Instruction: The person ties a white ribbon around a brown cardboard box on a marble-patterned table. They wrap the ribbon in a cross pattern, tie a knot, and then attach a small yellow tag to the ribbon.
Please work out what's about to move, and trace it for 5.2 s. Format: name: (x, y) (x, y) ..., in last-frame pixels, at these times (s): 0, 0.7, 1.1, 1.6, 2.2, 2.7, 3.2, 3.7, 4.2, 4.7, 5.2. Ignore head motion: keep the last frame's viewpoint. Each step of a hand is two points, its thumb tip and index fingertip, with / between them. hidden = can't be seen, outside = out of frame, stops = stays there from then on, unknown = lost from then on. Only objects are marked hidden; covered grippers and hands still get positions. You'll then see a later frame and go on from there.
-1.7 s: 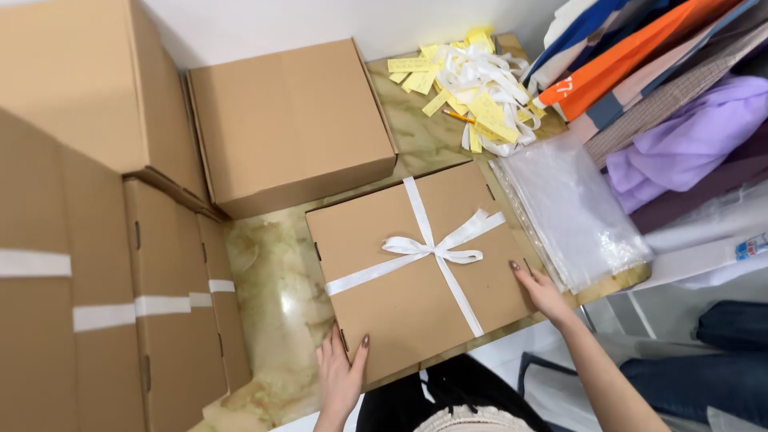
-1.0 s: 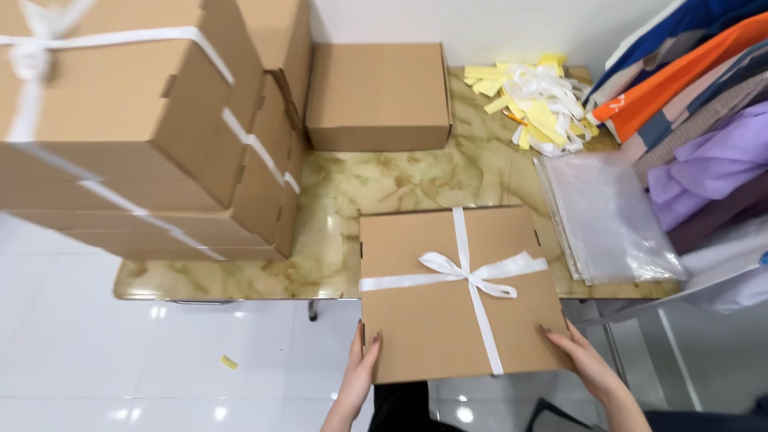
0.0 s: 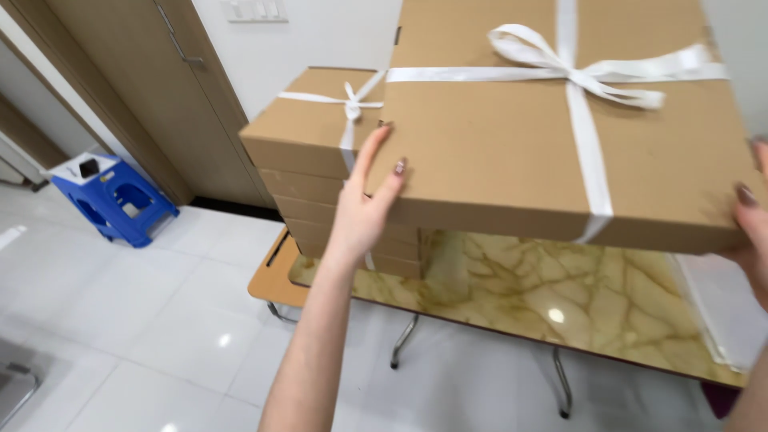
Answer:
brown cardboard box with white ribbon bow: (564, 108) (394, 101) (391, 108) (378, 118) stops
long white ribbon: (667, 197) (667, 197) (667, 197) (667, 197) (667, 197) (667, 197) (667, 197) (673, 186) (694, 168) outside (672, 138)
left hand: (403, 166)/(389, 127) (217, 77)/(230, 71) (241, 90)/(225, 69) (482, 276)/(488, 269) (545, 288)/(540, 277) (560, 249)/(545, 230) (564, 240)/(551, 223) (565, 242)/(552, 224) (565, 238)/(554, 220) (594, 216)/(582, 206) (663, 146)/(669, 145)
right hand: (707, 183)/(724, 137) (353, 83)/(389, 73) (402, 113)/(421, 94) (527, 263)/(544, 253) (627, 296)/(633, 295) (669, 238)/(672, 237) (679, 193)/(692, 190) (690, 187)/(692, 191) (716, 158)/(711, 164) outside (691, 114)/(697, 124)

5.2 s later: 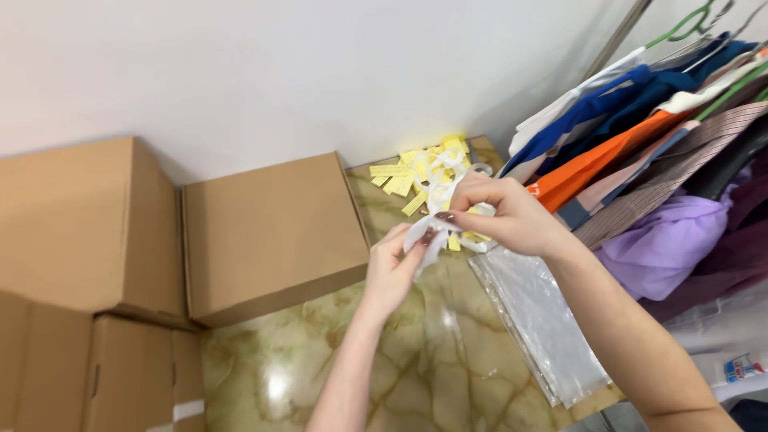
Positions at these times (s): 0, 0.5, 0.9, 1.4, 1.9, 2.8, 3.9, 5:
long white ribbon: (434, 224) (414, 269) (398, 290) (404, 338) (415, 332) (411, 316) (411, 324) (379, 337)
left hand: (427, 243)/(435, 242) (309, 308)/(308, 326) (208, 363)/(201, 393) (362, 344)/(334, 309) (402, 339)/(402, 348) (267, 378)/(256, 407) (253, 390)/(249, 409) (221, 347)/(202, 350)
right hand: (446, 216)/(459, 232) (455, 261)/(469, 269) (494, 260)/(504, 266) (444, 307)/(445, 311) (430, 323)/(432, 324) (532, 252)/(534, 257) (540, 267)/(543, 269) (366, 241)/(368, 243)

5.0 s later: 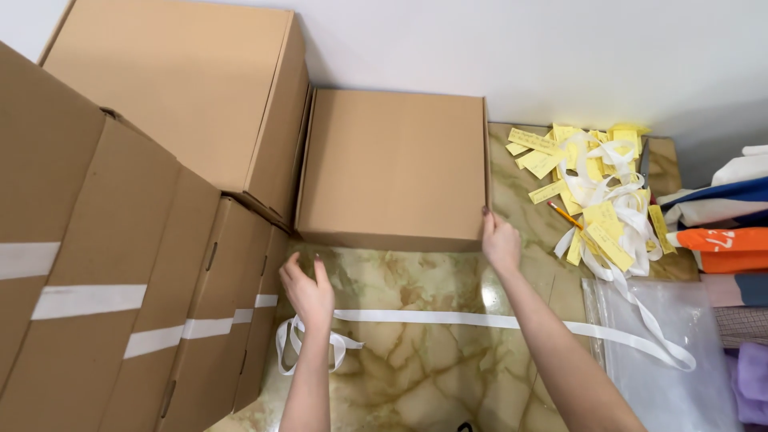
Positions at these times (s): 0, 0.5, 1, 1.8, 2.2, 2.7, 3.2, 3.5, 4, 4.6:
plain brown cardboard box: (396, 168) (445, 218) (474, 239) (464, 361) stops
long white ribbon: (462, 318) (462, 318) (462, 318) (462, 318) (322, 327) (313, 348) (358, 358) (401, 325) (497, 330) (519, 322)
left hand: (317, 262)/(300, 257) (366, 252)/(354, 254) (386, 261)/(363, 251) (353, 397)/(346, 372) (314, 350)/(293, 356) (301, 366)/(307, 364) (331, 386)/(346, 358) (332, 367)/(329, 324) (462, 354)/(467, 361) (517, 361)/(515, 371)
right hand: (488, 216)/(486, 217) (547, 244)/(542, 249) (597, 269)/(590, 268) outside/(587, 410) (471, 356)/(469, 339) (375, 397)/(368, 364) (319, 430)/(317, 412) (398, 404)/(410, 430) (650, 389)/(655, 401) (650, 346)/(654, 349)

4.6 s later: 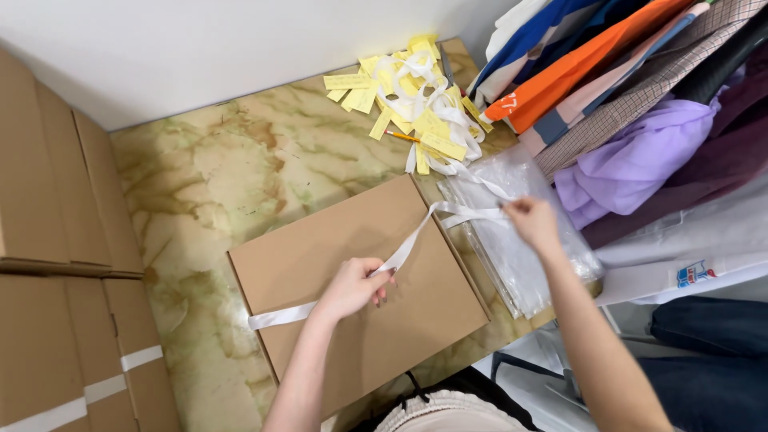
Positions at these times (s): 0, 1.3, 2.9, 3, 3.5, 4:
long white ribbon: (408, 246) (375, 213) (312, 248) (296, 253) (333, 256) (358, 252)
left hand: (390, 277)/(392, 286) (329, 239)/(343, 236) (247, 280)/(266, 304) (230, 297)/(254, 317) (199, 328)/(237, 325) (343, 288)/(347, 278)
right hand: (496, 211)/(502, 211) (570, 155)/(572, 169) (660, 141)/(620, 150) (567, 189)/(549, 183) (318, 335)/(305, 296) (261, 337)/(257, 313)

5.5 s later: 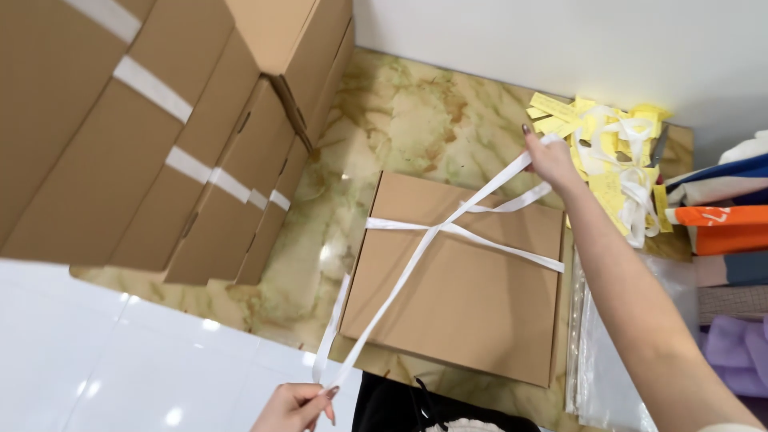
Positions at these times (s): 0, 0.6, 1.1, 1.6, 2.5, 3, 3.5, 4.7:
plain brown cardboard box: (456, 274) (456, 274) (456, 274) (456, 274) (454, 276) (454, 269) (460, 202) (444, 195)
long white ribbon: (442, 227) (428, 246) (429, 244) (435, 243) (437, 248) (462, 264) (480, 208) (467, 183)
left hand: (334, 390)/(332, 419) (394, 420)/outside (401, 413)/(392, 426) (423, 410)/(417, 411) (409, 267)/(395, 236) (406, 260)/(382, 226) (407, 201)/(378, 175) (462, 148)/(459, 154)
right hand: (524, 129)/(521, 165) (497, 90)/(488, 114) (440, 249)/(448, 256) (447, 280)/(446, 286) (430, 309)/(435, 310) (521, 361)/(565, 345) (541, 258)/(572, 253) (458, 249)/(454, 255)

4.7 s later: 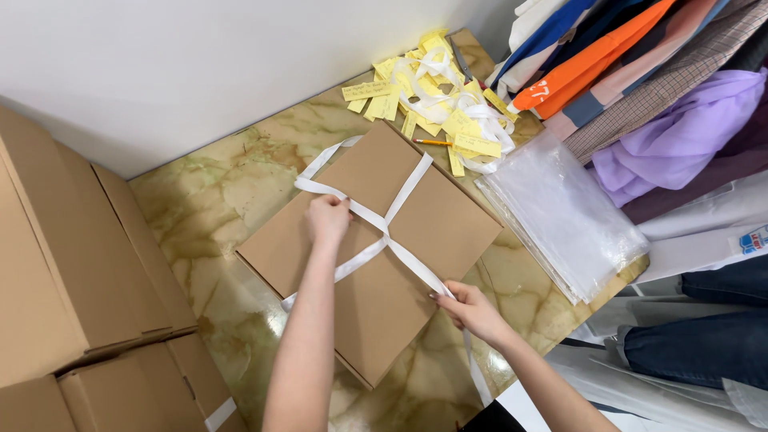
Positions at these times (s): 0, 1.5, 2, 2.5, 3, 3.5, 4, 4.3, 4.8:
plain brown cardboard box: (370, 250) (370, 250) (370, 248) (395, 283) (423, 295) (432, 282) (414, 258) (393, 243) (349, 207)
long white ribbon: (386, 234) (369, 227) (369, 230) (396, 263) (403, 252) (401, 244) (413, 207) (428, 200) (417, 193)
left hand: (348, 202)/(350, 208) (325, 174)/(320, 170) (323, 177)/(318, 190) (350, 210)/(345, 222) (354, 214)/(351, 232) (339, 236)/(335, 234) (294, 413)/(249, 349) (346, 369)/(256, 329) (337, 340)/(268, 323)
right hand: (437, 299)/(440, 307) (472, 284)/(471, 307) (463, 290)/(457, 304) (489, 324)/(488, 336) (536, 315)/(532, 339) (525, 294)/(522, 328) (499, 270)/(500, 298) (485, 258)/(467, 267) (455, 284)/(440, 290)

